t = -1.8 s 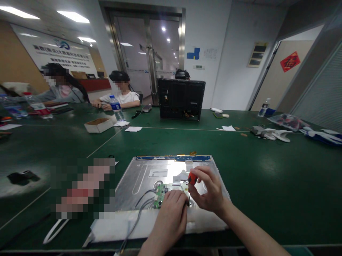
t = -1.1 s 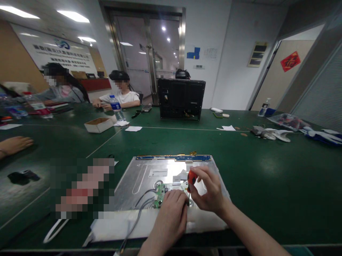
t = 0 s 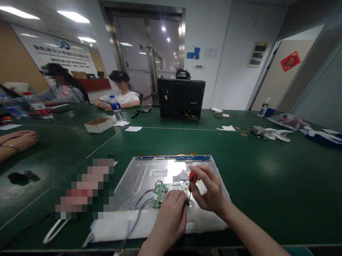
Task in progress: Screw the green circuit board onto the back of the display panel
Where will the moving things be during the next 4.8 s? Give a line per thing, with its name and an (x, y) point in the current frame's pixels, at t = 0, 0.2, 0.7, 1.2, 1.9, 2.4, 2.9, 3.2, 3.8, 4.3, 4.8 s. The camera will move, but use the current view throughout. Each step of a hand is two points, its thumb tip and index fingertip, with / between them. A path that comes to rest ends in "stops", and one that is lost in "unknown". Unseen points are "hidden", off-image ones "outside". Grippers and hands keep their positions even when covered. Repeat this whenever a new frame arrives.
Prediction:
right hand: (155, 184)/(151, 170) (151, 185)/(152, 171) (152, 189)/(152, 174) (153, 188)/(151, 172) (150, 186)/(149, 171) (150, 186)/(149, 172) (148, 188)/(148, 174) (152, 189)/(150, 171) (155, 190)/(154, 175) stops

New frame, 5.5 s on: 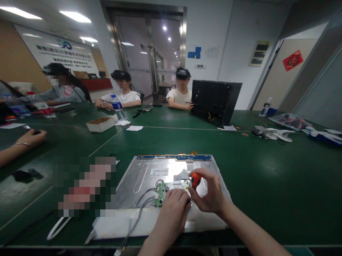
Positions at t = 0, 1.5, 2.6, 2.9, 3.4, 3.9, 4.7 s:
orange-handled screwdriver: (194, 182) (192, 181) (196, 180) (196, 180) (205, 170) (213, 189) (226, 202)
silver display panel with green circuit board: (167, 191) (167, 191) (167, 191) (167, 191) (167, 191) (170, 194) (178, 194)
left hand: (147, 204)/(152, 203) (148, 204)/(152, 202) (148, 205)/(151, 205) (148, 206)/(152, 204) (141, 208)/(141, 195) (97, 200)/(95, 189) (103, 199)/(104, 191)
right hand: (153, 189)/(154, 174) (153, 188)/(151, 172) (158, 185)/(157, 170) (157, 184)/(158, 169) (165, 176)/(163, 163) (170, 191)/(164, 185) (178, 197)/(175, 188)

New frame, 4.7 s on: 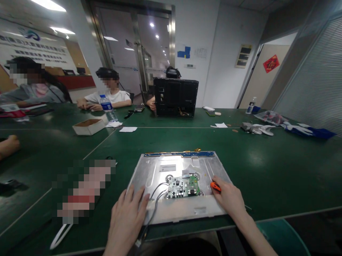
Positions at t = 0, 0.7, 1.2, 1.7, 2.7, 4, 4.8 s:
orange-handled screwdriver: (216, 187) (223, 175) (232, 172) (246, 158) (247, 164) (235, 170) (247, 164)
silver display panel with green circuit board: (177, 185) (205, 182) (213, 179) (229, 171) (246, 162) (253, 159) (267, 157)
left hand: (105, 198)/(105, 190) (140, 210)/(136, 191) (152, 206)/(146, 187) (174, 200)/(165, 179) (201, 185)/(189, 169) (190, 169)/(193, 167) (173, 231)/(172, 224)
right hand: (176, 188)/(172, 181) (178, 174)/(179, 175) (191, 174)/(190, 173) (204, 160)/(203, 159) (205, 168)/(203, 167) (194, 173)/(193, 173) (211, 168)/(218, 174)

